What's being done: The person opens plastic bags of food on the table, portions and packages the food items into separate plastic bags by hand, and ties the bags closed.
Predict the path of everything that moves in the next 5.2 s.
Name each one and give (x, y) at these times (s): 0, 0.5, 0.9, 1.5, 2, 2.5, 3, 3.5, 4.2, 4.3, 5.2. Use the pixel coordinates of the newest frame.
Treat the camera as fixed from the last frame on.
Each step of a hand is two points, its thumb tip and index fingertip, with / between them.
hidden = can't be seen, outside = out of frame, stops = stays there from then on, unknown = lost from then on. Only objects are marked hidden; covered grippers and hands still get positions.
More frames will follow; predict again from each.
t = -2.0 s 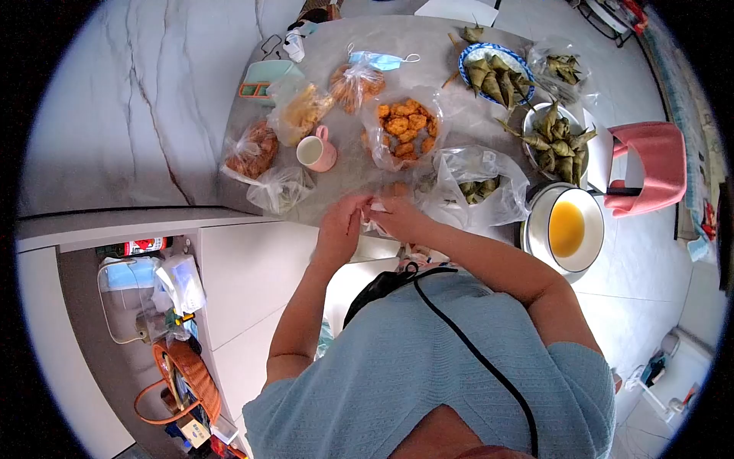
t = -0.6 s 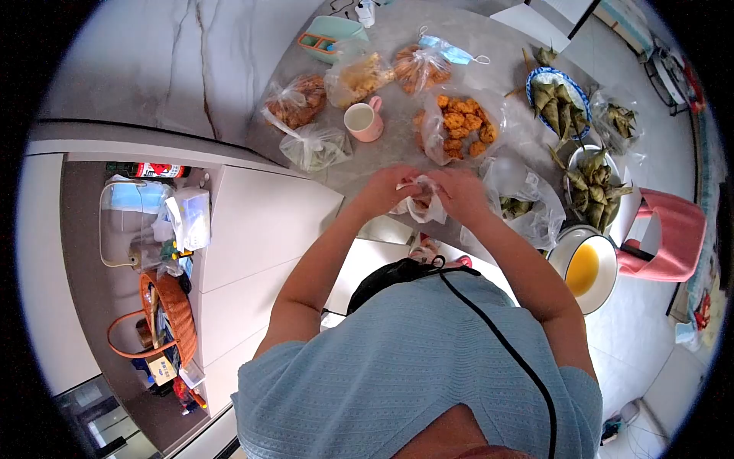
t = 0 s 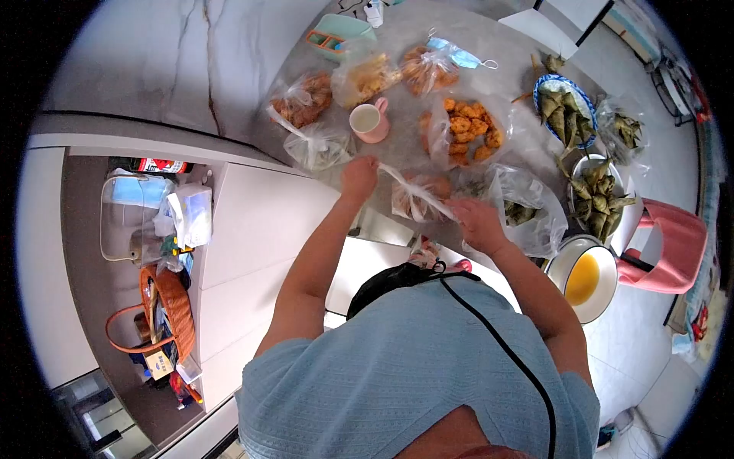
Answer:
small clear bag of fried food: (420, 197) (422, 205) (539, 237) (526, 236) (493, 221) (478, 228) (451, 239) hidden hidden hidden hidden
large plastic bag with leaf-wrapped dumplings: (520, 210) (520, 210) (520, 210) (511, 193) (498, 241) (492, 227) (467, 230) (391, 248) (366, 275) (369, 273) (361, 277)
left hand: (375, 164)/(373, 164) (401, 163)/(406, 159) (471, 258)/(478, 237) (465, 206)/(474, 204) (461, 230)/(458, 224) (442, 221)/(441, 215) (395, 216)/(397, 211) (377, 284)/(368, 269) (351, 296)/(348, 290) (352, 296)/(350, 291) (380, 203)/(373, 191)
right hand: (459, 216)/(450, 206) (431, 204)/(434, 193) (593, 234)/(593, 221) (557, 228)/(556, 223) (509, 215)/(510, 212) (532, 234)/(549, 216) (536, 253)/(534, 225) (383, 306)/(376, 249) (496, 233)/(486, 217) (499, 227)/(489, 213) (496, 140)/(513, 125)

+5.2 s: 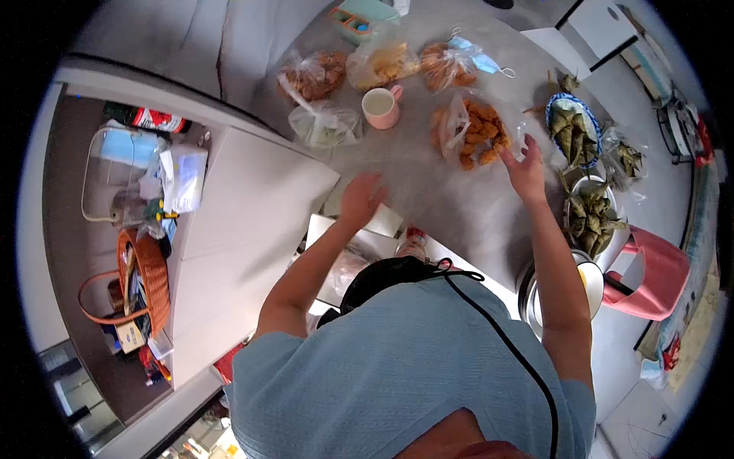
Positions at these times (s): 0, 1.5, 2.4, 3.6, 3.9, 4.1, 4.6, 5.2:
clear bag of fried nuggets: (474, 131) (460, 182) (459, 181) (457, 187) stops
large clear bag of fried pieces: (313, 76) (313, 76) (313, 76) (317, 76) (315, 78) (306, 61) (454, 66) (523, 164)
left hand: (385, 190)/(379, 177) (482, 176)/(489, 156) (437, 138)/(432, 134) (309, 63)/(301, 54) (294, 67)/(290, 62) (290, 36)/(290, 36) (467, 22)/(468, 21) (523, 163)/(529, 158)
right hand: (511, 146)/(530, 134) (483, 171)/(483, 163) (502, 202)/(505, 205) (498, 228)/(501, 219) (493, 234)/(501, 224) (490, 233)/(498, 222) (505, 232)/(511, 221) (529, 224)/(539, 209)

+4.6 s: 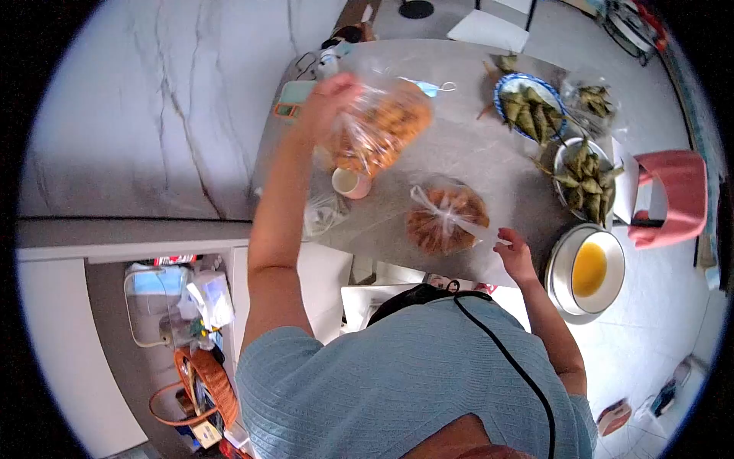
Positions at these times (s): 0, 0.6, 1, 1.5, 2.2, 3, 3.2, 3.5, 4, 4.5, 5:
large clear bag of fried pieces: (380, 126) (494, 171) (488, 171) (490, 165) (492, 157) (484, 171) (483, 170) (481, 170) (483, 171) (483, 163) (483, 163)
left hand: (358, 90)/(360, 87) (487, 175)/(491, 166) (465, 158)/(460, 157) (457, 160)/(452, 158) (464, 129)/(464, 127) (488, 143)/(491, 136) (487, 144)/(489, 134) (484, 142)/(485, 136) (478, 140)/(484, 139) (426, 130)/(425, 119) (393, 116)/(386, 105)
right hand: (499, 246)/(501, 231) (516, 228)/(521, 210) (507, 191)/(511, 183) (526, 215)/(530, 212) (542, 170)/(537, 170) (497, 139)/(488, 149) (493, 141)/(487, 142) (488, 144)/(485, 145) (492, 142)/(496, 137) (499, 204)/(511, 197) (452, 222)/(449, 210)

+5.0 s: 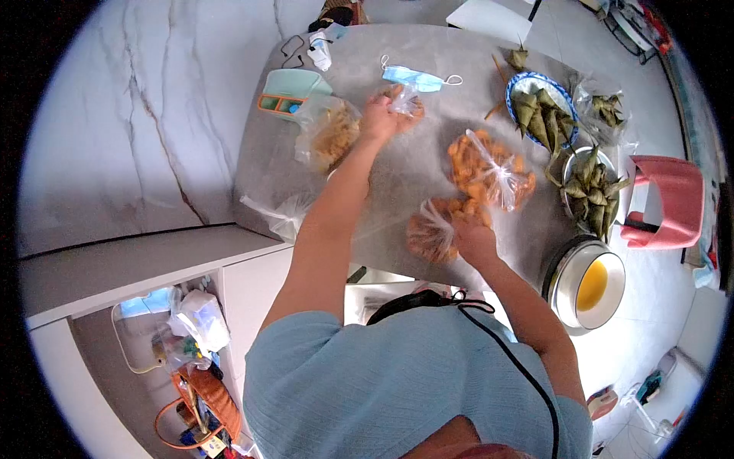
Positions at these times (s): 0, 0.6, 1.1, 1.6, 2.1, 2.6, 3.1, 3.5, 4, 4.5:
clear bag of fried nuggets: (445, 228) (475, 244) (470, 244) stops
large clear bag of fried pieces: (491, 170) (491, 170) (491, 170) (491, 170) (491, 170) (491, 170) (494, 172) (492, 170) (501, 177) (505, 182)
small knotted bag of fried snacks: (401, 108) (409, 221) (410, 234) (428, 252) (423, 257) (430, 251) stops
left hand: (395, 114)/(387, 101) (398, 227)/(394, 218) (402, 242)/(398, 228) (442, 277)/(443, 264) (465, 259)/(461, 247) (427, 220)/(419, 206) (495, 197)/(495, 169) (508, 173)/(515, 167) (526, 169)/(528, 169) (519, 185)/(529, 174)
right hand: (459, 236)/(456, 223) (480, 254)/(484, 260) (485, 258)/(485, 254) (513, 316)/(514, 302) (551, 363)/(551, 358) (551, 359)/(550, 355) (558, 347)/(557, 342) (546, 370)/(546, 365) (549, 361)/(548, 356) (542, 364)/(542, 360)

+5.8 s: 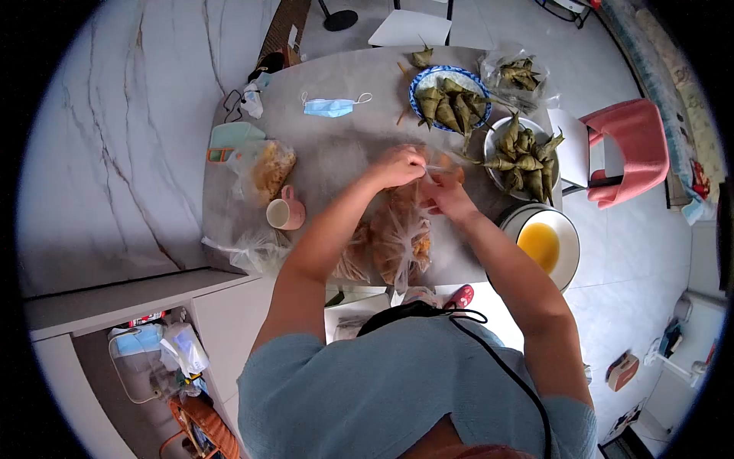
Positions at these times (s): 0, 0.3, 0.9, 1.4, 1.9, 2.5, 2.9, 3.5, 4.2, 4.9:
large clear bag of fried pieces: (429, 178) (421, 176) (418, 172) (421, 172) (424, 176) (420, 183) (420, 185) (420, 188) (420, 186) (379, 198)
left hand: (421, 170)/(422, 167) (402, 161)/(408, 160) (386, 135)/(389, 135) (410, 133)/(413, 132) (387, 138)/(388, 137) (422, 150)/(427, 153) (409, 137)/(415, 137) (412, 169)/(414, 164) (413, 165)/(416, 158) (265, 272)/(250, 262)
right hand: (423, 187)/(425, 181) (430, 174)/(431, 173) (444, 184)/(447, 187) (445, 150)/(437, 156) (445, 188)/(448, 186) (427, 170)/(423, 162) (415, 163)/(417, 163) (418, 155)/(419, 159) (422, 159)/(423, 151) (404, 193)/(396, 179)

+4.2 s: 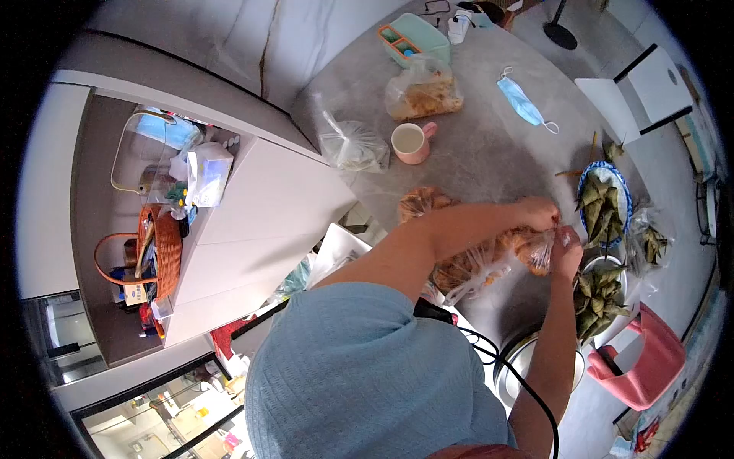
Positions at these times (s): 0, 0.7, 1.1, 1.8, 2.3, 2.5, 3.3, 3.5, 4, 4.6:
large clear bag of fried pieces: (532, 243) (521, 241) (511, 248) (518, 254) (554, 267) (565, 274) (612, 403) outside outside outside
knotted bag of greenish food: (354, 147) (352, 152) (357, 153) (376, 168) (355, 152) stops
left hand: (549, 228)/(554, 224) (344, 171)/(339, 151) (347, 170)/(344, 155) (359, 156)/(352, 149) (435, 177)/(437, 156) (524, 239)/(543, 223) (629, 319)/(629, 297) (627, 446)/(631, 433) outside (603, 433)/(603, 427)
right hand: (558, 232)/(563, 225) (550, 267)/(555, 250) (538, 276)/(543, 263) (536, 294)/(541, 281) (562, 339)/(567, 327) (568, 371)/(577, 361) outside outside outside (606, 431)/(608, 419)

